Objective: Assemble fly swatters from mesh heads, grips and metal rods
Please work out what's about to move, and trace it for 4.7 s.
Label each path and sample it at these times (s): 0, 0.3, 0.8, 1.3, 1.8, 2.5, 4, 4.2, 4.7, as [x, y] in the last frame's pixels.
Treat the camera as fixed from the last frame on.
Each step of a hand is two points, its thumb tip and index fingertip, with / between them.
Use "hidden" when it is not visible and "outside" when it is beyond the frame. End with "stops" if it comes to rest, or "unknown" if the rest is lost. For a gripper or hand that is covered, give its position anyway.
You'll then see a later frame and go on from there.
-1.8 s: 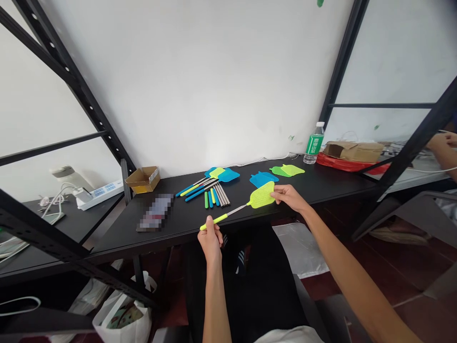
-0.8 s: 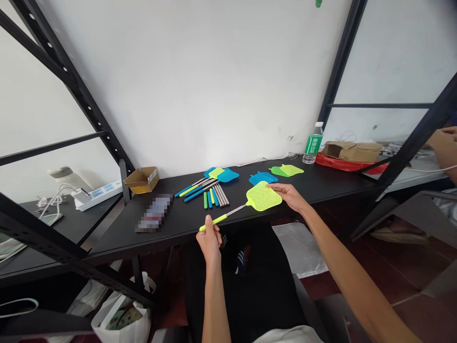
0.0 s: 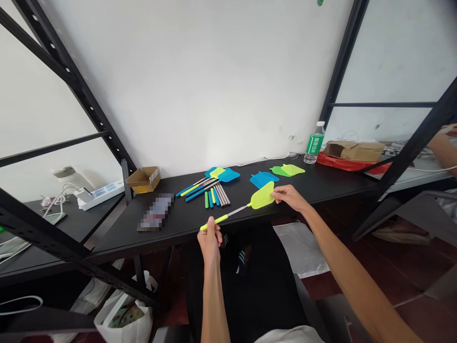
yellow fly swatter: [243, 207] [243, 208] [247, 207] [250, 205] [252, 203] [253, 201] [211, 180] stops
left hand: [212, 218]/[219, 231] [213, 218]/[220, 231] [220, 220]/[226, 229] [226, 220]/[229, 224] [220, 219]/[224, 233] [224, 220]/[226, 226] [194, 192]/[192, 189] [218, 198]/[217, 193] [243, 214]/[240, 207]
right hand: [271, 194]/[272, 199] [271, 196]/[269, 198] [271, 193]/[266, 193] [274, 187]/[269, 188] [276, 186]/[270, 184] [277, 183]/[273, 186] [276, 182]/[269, 186] stops

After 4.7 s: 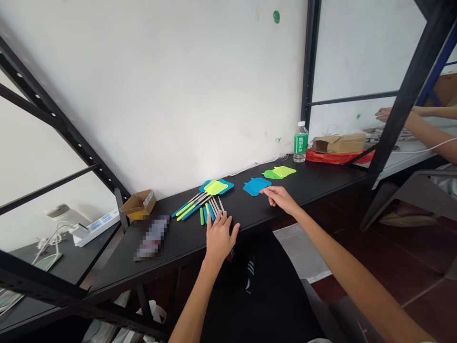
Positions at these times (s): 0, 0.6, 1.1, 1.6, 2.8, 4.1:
telescopic metal rod: [222, 207] [236, 210] [242, 208] [244, 213] [252, 212] [222, 208]
left hand: [238, 226]/[235, 219] [239, 233]/[249, 228] [230, 222]/[234, 216] [229, 221]/[231, 216] [240, 225]/[243, 232] [170, 224]/[171, 236]
right hand: [265, 190]/[260, 193] [262, 194]/[259, 197] [259, 202]/[252, 192] [258, 207]/[255, 206] [261, 195]/[269, 206] [269, 185]/[278, 195]

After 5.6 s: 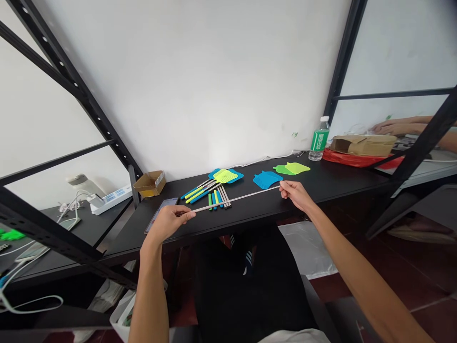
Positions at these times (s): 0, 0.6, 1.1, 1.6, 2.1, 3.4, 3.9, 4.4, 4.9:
telescopic metal rod: [234, 199] [236, 198] [246, 199] [248, 200] [244, 205] [253, 176] [263, 198] [264, 195] [261, 194]
green grip: [210, 201] [210, 201] [210, 201] [210, 201] [210, 201] [209, 203] [209, 208] stops
left hand: [196, 213]/[191, 218] [197, 210]/[195, 215] [220, 208]/[215, 221] [227, 207]/[222, 221] [235, 209]/[231, 223] [213, 210]/[211, 210] [209, 213]/[210, 204] stops
right hand: [281, 182]/[281, 191] [282, 181]/[285, 193] [277, 184]/[280, 195] [269, 186]/[273, 199] [254, 197]/[260, 209] [272, 183]/[270, 186] [275, 180]/[273, 184] stops

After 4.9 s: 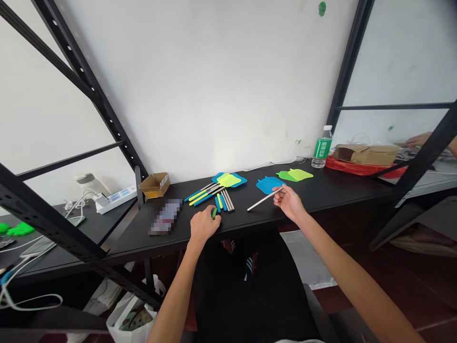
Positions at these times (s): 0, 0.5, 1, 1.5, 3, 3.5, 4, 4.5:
telescopic metal rod: [265, 198] [263, 198] [262, 191] [271, 179] [249, 202] stops
right hand: [281, 185]/[276, 189] [279, 186]/[274, 190] [275, 193]/[273, 192] [270, 195]/[267, 189] [266, 198]/[260, 199] stops

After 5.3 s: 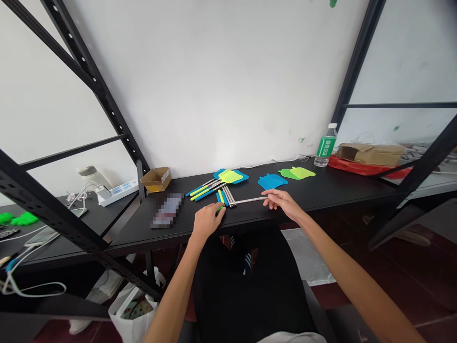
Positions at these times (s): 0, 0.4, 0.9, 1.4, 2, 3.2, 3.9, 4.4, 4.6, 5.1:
right hand: [268, 195]/[262, 195] [267, 197]/[260, 197] [266, 199]/[260, 200] [265, 200]/[259, 202] [265, 201]/[264, 200] [263, 200]/[265, 206] [263, 202]/[263, 202] [263, 201]/[264, 205] [263, 201]/[264, 206] [262, 203]/[263, 203]

